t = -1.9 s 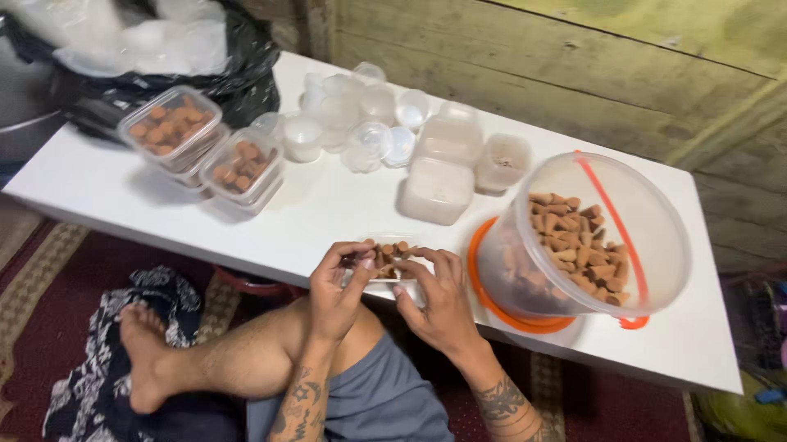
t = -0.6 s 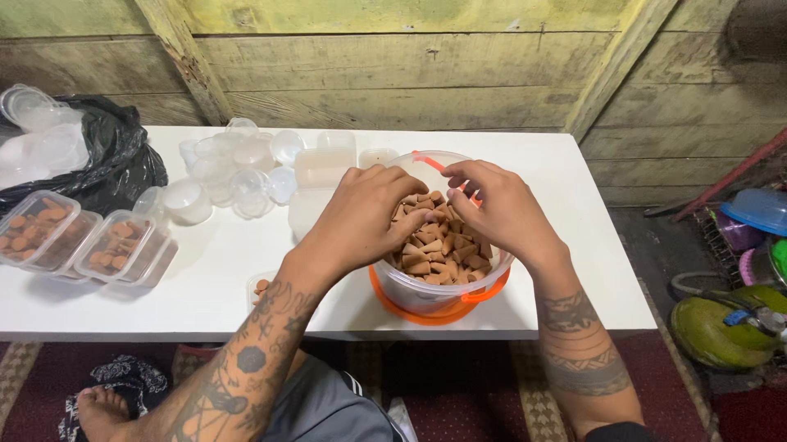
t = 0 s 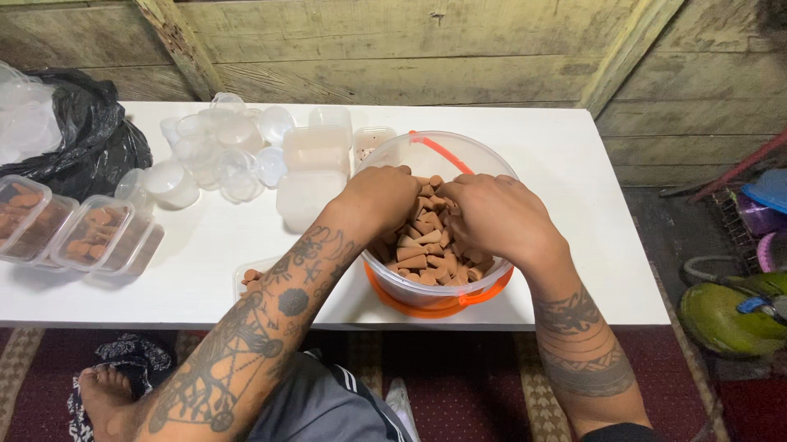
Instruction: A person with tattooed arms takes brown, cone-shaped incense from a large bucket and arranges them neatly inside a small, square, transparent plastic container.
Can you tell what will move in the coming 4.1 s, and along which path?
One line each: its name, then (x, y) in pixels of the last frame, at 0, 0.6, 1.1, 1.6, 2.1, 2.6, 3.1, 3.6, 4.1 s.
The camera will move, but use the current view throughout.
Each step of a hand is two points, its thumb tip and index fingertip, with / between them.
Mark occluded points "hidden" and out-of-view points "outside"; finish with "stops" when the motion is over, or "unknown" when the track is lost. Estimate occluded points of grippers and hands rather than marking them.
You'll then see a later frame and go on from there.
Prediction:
left hand: (404, 212)/(406, 202) (426, 228)/(432, 214) (426, 230)/(428, 198) (414, 206)/(417, 198) (402, 226)/(407, 210) (403, 207)/(400, 204) (415, 198)/(404, 197) (406, 213)/(402, 204) (411, 202)/(405, 196)
right hand: (459, 221)/(449, 203) (466, 243)/(462, 221) (473, 218)/(460, 211) (462, 196)/(453, 194) (459, 196)/(454, 192) (460, 196)/(453, 195) (461, 197)/(451, 189) stops

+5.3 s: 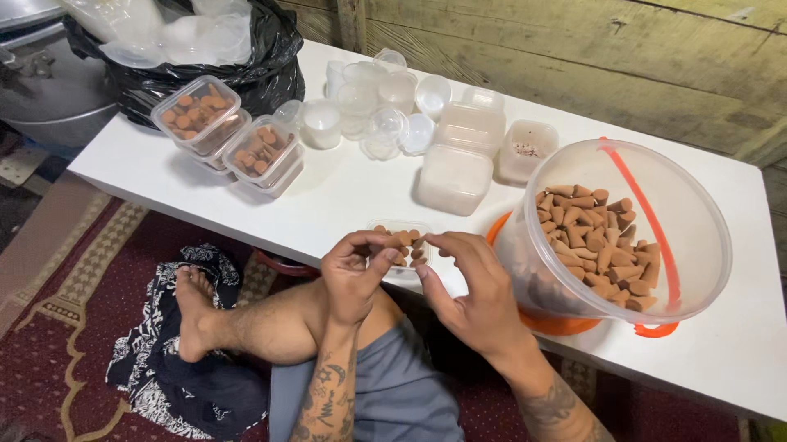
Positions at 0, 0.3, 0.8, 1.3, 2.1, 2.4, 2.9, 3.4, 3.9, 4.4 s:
brown incense cone: (358, 259) (405, 253) (412, 247) (414, 252) (417, 259) (417, 259) (417, 259) (417, 259) hidden hidden
left hand: (394, 251)/(386, 240) (395, 257)/(393, 253) (380, 252)/(385, 250) (411, 276)/(403, 231) (413, 272)/(406, 233) (413, 268)/(397, 234) (415, 270)/(398, 235) (411, 266)/(397, 242) (516, 246)/(519, 229) (559, 201)/(566, 194)
right hand: (423, 266)/(431, 239) (410, 259)/(415, 244) (411, 254)/(422, 248) (410, 252)/(416, 245) (433, 254)/(425, 245) (431, 262)/(417, 245) (432, 260)/(420, 241) (450, 291)/(447, 272) (705, 263)/(708, 242) (631, 236)/(625, 232)

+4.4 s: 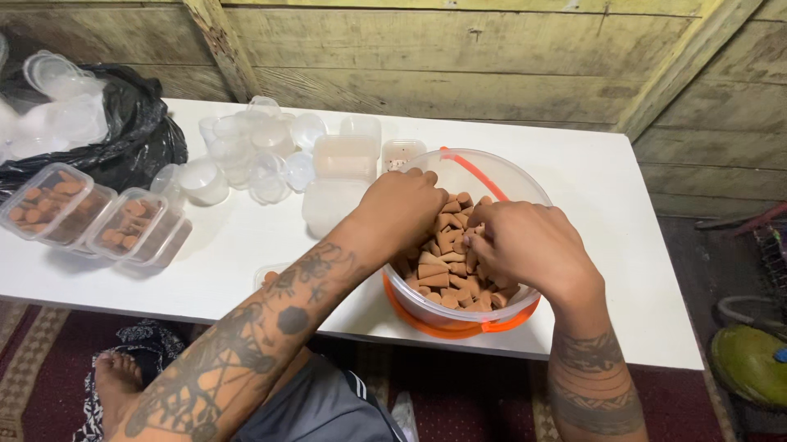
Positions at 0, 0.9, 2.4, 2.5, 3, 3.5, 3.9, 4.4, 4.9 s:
brown incense cone: hidden hidden hidden hidden hidden hidden (330, 230) (292, 313) (272, 305)
left hand: (425, 214)/(432, 205) (428, 197)/(430, 189) (442, 205)/(439, 199) (444, 204)/(441, 198) (454, 206)/(444, 198) (464, 188)/(461, 196) (321, 234)/(334, 222) (287, 320)/(286, 308) (246, 319)/(247, 301)
right hand: (479, 237)/(481, 233) (491, 230)/(490, 236) (494, 209)/(487, 203) (493, 210)/(486, 204) (483, 215)/(479, 209) (477, 218)/(478, 206) (484, 199)/(481, 193) (301, 318)/(297, 298) (298, 307)/(295, 304)

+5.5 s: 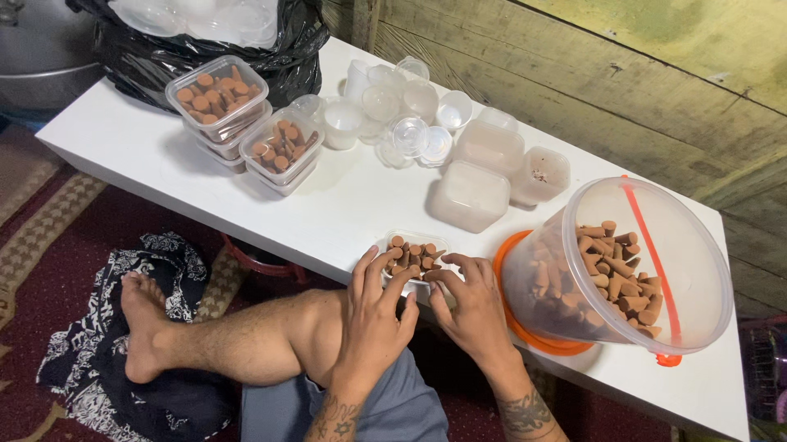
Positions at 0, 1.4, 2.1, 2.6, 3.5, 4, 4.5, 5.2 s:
left hand: (410, 295)/(416, 269) (423, 305)/(423, 270) (437, 298)/(428, 261) (491, 311)/(494, 289) (642, 239)/(647, 225) (597, 234)/(589, 234) (589, 235)/(598, 219) (650, 235)/(657, 229)
right hand: (433, 287)/(430, 276) (438, 289)/(426, 253) (458, 297)/(456, 252) (612, 350)/(616, 327) (644, 268)/(646, 276) (651, 276)/(657, 283) (649, 279)/(655, 279) (677, 249)/(661, 230)

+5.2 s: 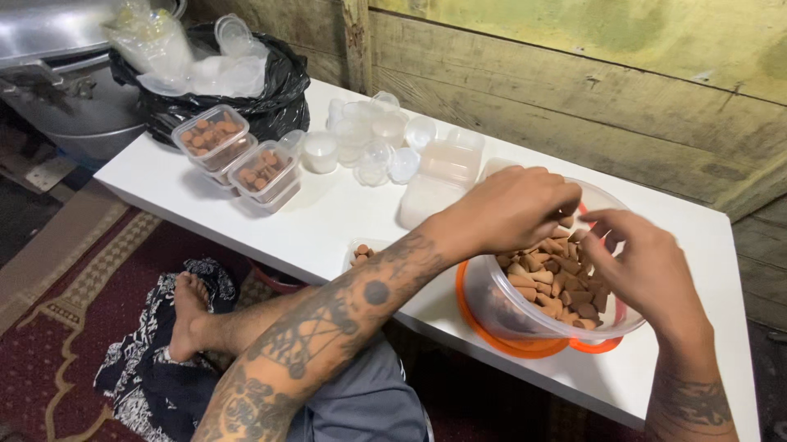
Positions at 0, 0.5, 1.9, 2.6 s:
brown incense cone: (566, 221) (382, 280) hidden hidden
left hand: (553, 224)/(555, 217) (382, 286)/(381, 268) (364, 308)/(361, 268) (365, 308)/(364, 270)
right hand: (589, 238)/(580, 222) (392, 293)/(392, 278) (370, 295)/(367, 270) (372, 295)/(379, 267)

